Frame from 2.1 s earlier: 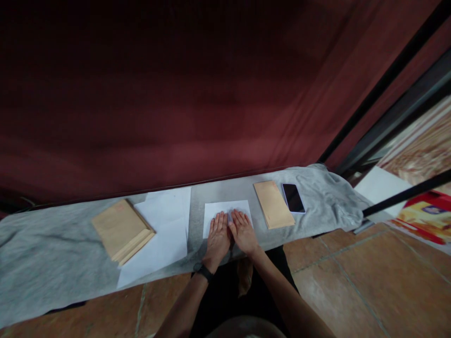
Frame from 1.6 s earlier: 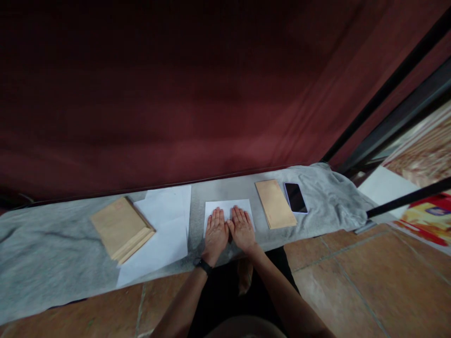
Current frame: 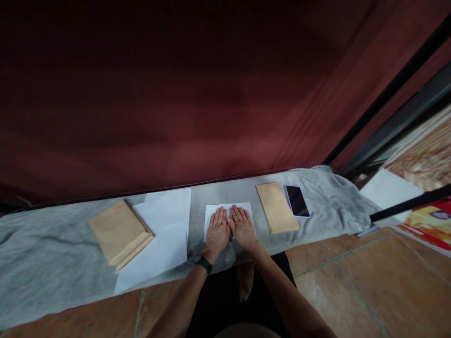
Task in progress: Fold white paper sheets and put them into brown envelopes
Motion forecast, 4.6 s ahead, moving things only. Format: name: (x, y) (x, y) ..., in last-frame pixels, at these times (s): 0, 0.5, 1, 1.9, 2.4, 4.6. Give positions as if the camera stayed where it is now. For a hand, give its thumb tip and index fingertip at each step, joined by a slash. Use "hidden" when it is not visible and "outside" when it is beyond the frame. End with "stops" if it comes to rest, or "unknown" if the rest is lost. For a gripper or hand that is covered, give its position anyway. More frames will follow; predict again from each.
left hand: (226, 224)/(225, 211) (223, 221)/(215, 210) (217, 221)/(207, 211) (226, 218)/(225, 207) (218, 219)/(213, 207) (215, 232)/(212, 218)
right hand: (230, 221)/(231, 210) (234, 219)/(240, 207) (240, 219)/(249, 208) (230, 216)/(233, 205) (237, 216)/(244, 204) (250, 240)/(245, 241)

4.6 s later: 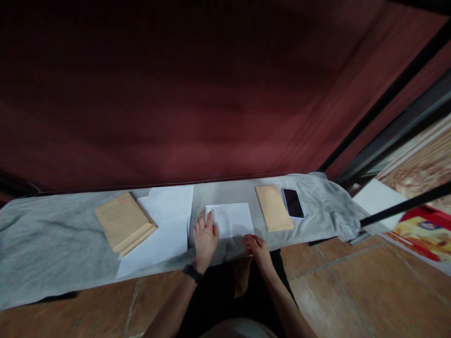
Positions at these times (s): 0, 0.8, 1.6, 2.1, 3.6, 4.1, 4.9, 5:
left hand: (215, 226)/(213, 213) (225, 244)/(225, 226) (222, 244)/(212, 228) (239, 251)/(239, 231) (226, 240)/(224, 224) (218, 237)/(212, 223) (224, 233)/(226, 218) (224, 232)/(225, 218)
right hand: (248, 235)/(243, 236) (232, 243)/(237, 227) (246, 241)/(252, 227) (233, 235)/(231, 223) (235, 234)/(239, 220) (241, 234)/(248, 222) (227, 230)/(228, 219) (228, 229)/(229, 218)

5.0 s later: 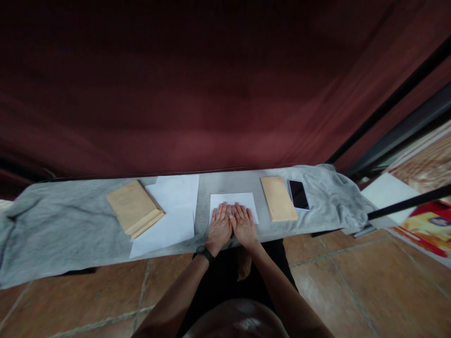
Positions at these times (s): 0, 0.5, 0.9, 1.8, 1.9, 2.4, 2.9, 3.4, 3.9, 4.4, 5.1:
left hand: (228, 220)/(230, 207) (224, 218)/(220, 206) (220, 218)/(213, 206) (230, 219)/(233, 205) (230, 219)/(233, 204) (229, 216)/(229, 204) (225, 216)/(222, 203) (221, 214)/(214, 204) (225, 214)/(220, 202) (230, 210)/(230, 199) (221, 209)/(216, 199)
right hand: (232, 218)/(233, 208) (238, 217)/(242, 205) (245, 217)/(252, 207) (233, 215)/(233, 206) (233, 214)/(232, 206) (234, 213)/(235, 204) (237, 213)/(241, 202) (243, 214)/(249, 204) (243, 212)/(248, 202) (235, 208)/(235, 199) (241, 207)/(248, 198)

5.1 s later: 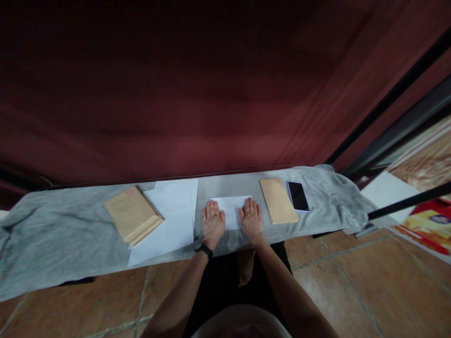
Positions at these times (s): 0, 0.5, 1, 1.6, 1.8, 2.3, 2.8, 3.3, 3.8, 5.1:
left hand: (221, 213)/(215, 203) (217, 215)/(209, 205) (229, 212)/(229, 201) (228, 210)/(226, 199) (226, 210)/(222, 199) (220, 212)/(214, 201) (223, 225)/(219, 211) (235, 244)/(237, 229) unknown
right hand: (241, 210)/(247, 201) (247, 212)/(255, 203) (233, 209)/(234, 201) (235, 207)/(238, 198) (239, 206)/(243, 197) (245, 208)/(251, 199) (251, 215)/(256, 204) (239, 234)/(239, 220) (245, 236)/(247, 222) (251, 238)/(255, 223)

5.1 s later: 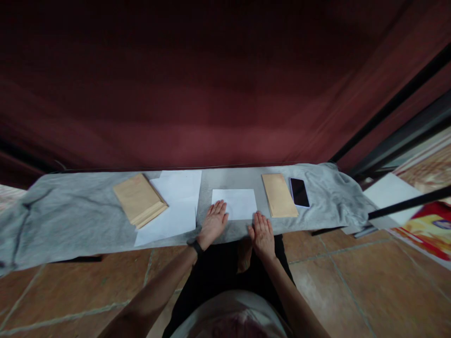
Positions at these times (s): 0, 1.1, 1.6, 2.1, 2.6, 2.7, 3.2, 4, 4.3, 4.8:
left hand: (226, 214)/(226, 204) (221, 201)/(219, 203) (219, 209)/(216, 209) (217, 210)/(216, 203) (224, 211)/(223, 208) (223, 211)/(222, 211) (222, 212)/(219, 216) (217, 225)/(225, 218) (218, 215)/(220, 212) (218, 210)/(217, 201)
right hand: (250, 228)/(255, 215) (256, 222)/(257, 210) (251, 225)/(244, 212) (250, 220)/(244, 214) (253, 209)/(250, 214) (253, 208)/(252, 214) (248, 213)/(247, 213) (251, 223)/(243, 217) (248, 213)/(246, 212) (247, 211)/(249, 206)

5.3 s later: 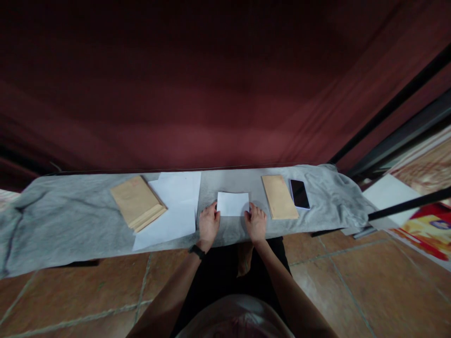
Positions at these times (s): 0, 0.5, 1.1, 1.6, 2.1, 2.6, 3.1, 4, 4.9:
left hand: (218, 212)/(217, 204) (219, 215)/(223, 209) (230, 226)/(235, 213) (231, 227)/(228, 212) (228, 226)/(220, 212) (232, 223)/(232, 208) (233, 222)/(236, 207) (229, 219)/(224, 206) (225, 218)/(218, 206)
right hand: (248, 213)/(250, 205) (248, 213)/(251, 204) (233, 222)/(233, 211) (237, 226)/(242, 212) (244, 225)/(248, 213) (241, 219)/(244, 209) (235, 216)/(235, 207) (237, 218)/(243, 206) unknown

